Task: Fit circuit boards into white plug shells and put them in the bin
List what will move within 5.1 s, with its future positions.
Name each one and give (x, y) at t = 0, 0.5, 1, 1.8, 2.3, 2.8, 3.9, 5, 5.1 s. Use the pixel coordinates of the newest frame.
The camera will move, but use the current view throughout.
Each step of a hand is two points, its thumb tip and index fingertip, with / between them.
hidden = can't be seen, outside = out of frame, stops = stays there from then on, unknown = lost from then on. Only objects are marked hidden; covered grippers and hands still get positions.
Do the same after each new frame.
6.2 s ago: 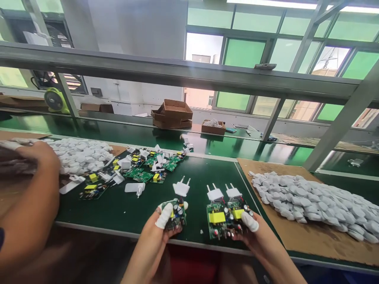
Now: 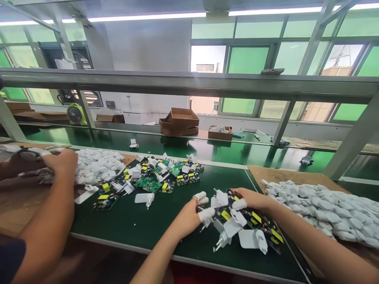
circuit board strip with white plugs: (228, 213) (204, 196) (212, 214) (168, 190) (169, 191) (209, 202) hidden hidden hidden
circuit board strip with white plugs: (261, 226) (259, 216) (237, 218) (237, 218) (237, 218) (232, 213) (236, 207) (240, 235) (244, 230)
left hand: (212, 212)/(207, 198) (199, 197)/(193, 196) (213, 219)/(203, 212) (180, 192)/(171, 189) (185, 189)/(180, 193) (202, 204)/(201, 195) (223, 207)/(214, 199) (203, 210)/(206, 211) (192, 208)/(202, 209)
right hand: (232, 211)/(226, 206) (236, 187)/(236, 176) (220, 214)/(229, 216) (208, 174)/(210, 176) (202, 177)/(204, 175) (209, 170)/(211, 170) (244, 206)/(245, 208) (258, 218)/(249, 221) (262, 211)/(250, 221)

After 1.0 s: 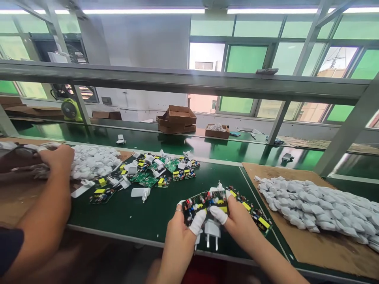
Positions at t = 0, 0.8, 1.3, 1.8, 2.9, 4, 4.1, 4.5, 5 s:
circuit board strip with white plugs: (204, 206) (164, 186) (165, 186) (203, 196) hidden hidden hidden hidden hidden
circuit board strip with white plugs: (249, 210) (249, 210) (249, 210) (225, 205) (224, 198) (221, 216) (228, 215) (208, 213) (197, 211)
green circuit board with white plug: hidden hidden hidden hidden hidden hidden (190, 210) (171, 190) (174, 189)
left hand: (205, 211)/(196, 205) (175, 187)/(167, 184) (180, 184)/(175, 188) (195, 197)/(195, 190) (215, 201)/(208, 193) (196, 202)/(199, 204) (186, 201)/(195, 202) (178, 196)/(173, 190) (194, 205)/(195, 213)
right hand: (212, 206)/(221, 209) (203, 170)/(205, 173) (197, 174)/(199, 171) (204, 167)/(206, 167) (236, 200)/(238, 202) (246, 209)/(239, 212) (250, 202)/(239, 213) (227, 202)/(223, 204) (231, 180)/(228, 192)

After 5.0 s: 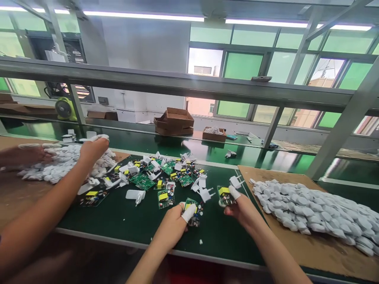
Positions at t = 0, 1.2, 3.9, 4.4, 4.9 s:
circuit board strip with white plugs: (192, 213) (194, 186) (192, 190) stops
left hand: (190, 206)/(191, 215) (197, 193)/(194, 188) unknown

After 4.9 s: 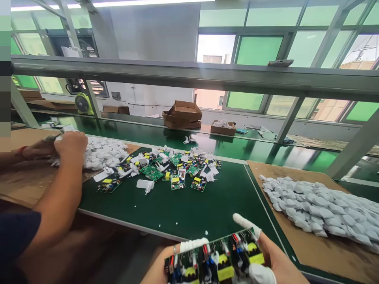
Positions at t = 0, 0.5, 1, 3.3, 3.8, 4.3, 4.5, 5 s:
circuit board strip with white plugs: (214, 260) (214, 242) (195, 221) (229, 207) stops
green circuit board with white plug: hidden hidden (246, 204) (208, 200) stops
circuit board strip with white plugs: hidden hidden hidden hidden hidden hidden (271, 259) (227, 237)
left hand: (201, 250)/(202, 237) (205, 255)/(192, 227) (190, 215)/(188, 209) (199, 204)/(192, 196) (181, 208)/(179, 201) outside/(279, 245) (262, 261)/(253, 246) (223, 242)/(209, 221)
right hand: (255, 269)/(231, 232) (229, 252)/(230, 231) (243, 196)/(240, 198) unknown

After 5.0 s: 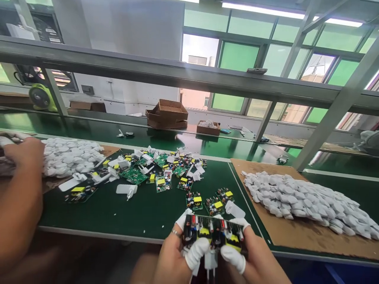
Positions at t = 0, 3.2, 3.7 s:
circuit board strip with white plugs: hidden (321, 265) (221, 226)
left hand: (209, 237)/(195, 220) (246, 261)/(230, 222) (216, 236)/(204, 220)
right hand: (220, 248)/(224, 237) (337, 260)/(324, 254) (232, 232)/(225, 221)

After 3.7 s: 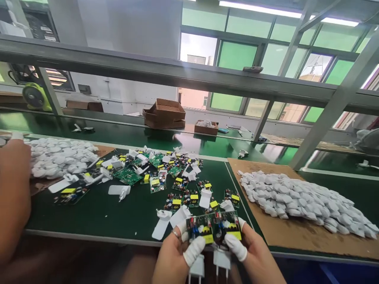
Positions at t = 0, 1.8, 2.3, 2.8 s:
left hand: (207, 239)/(197, 222) (165, 196)/(152, 192) (165, 208)/(160, 204) unknown

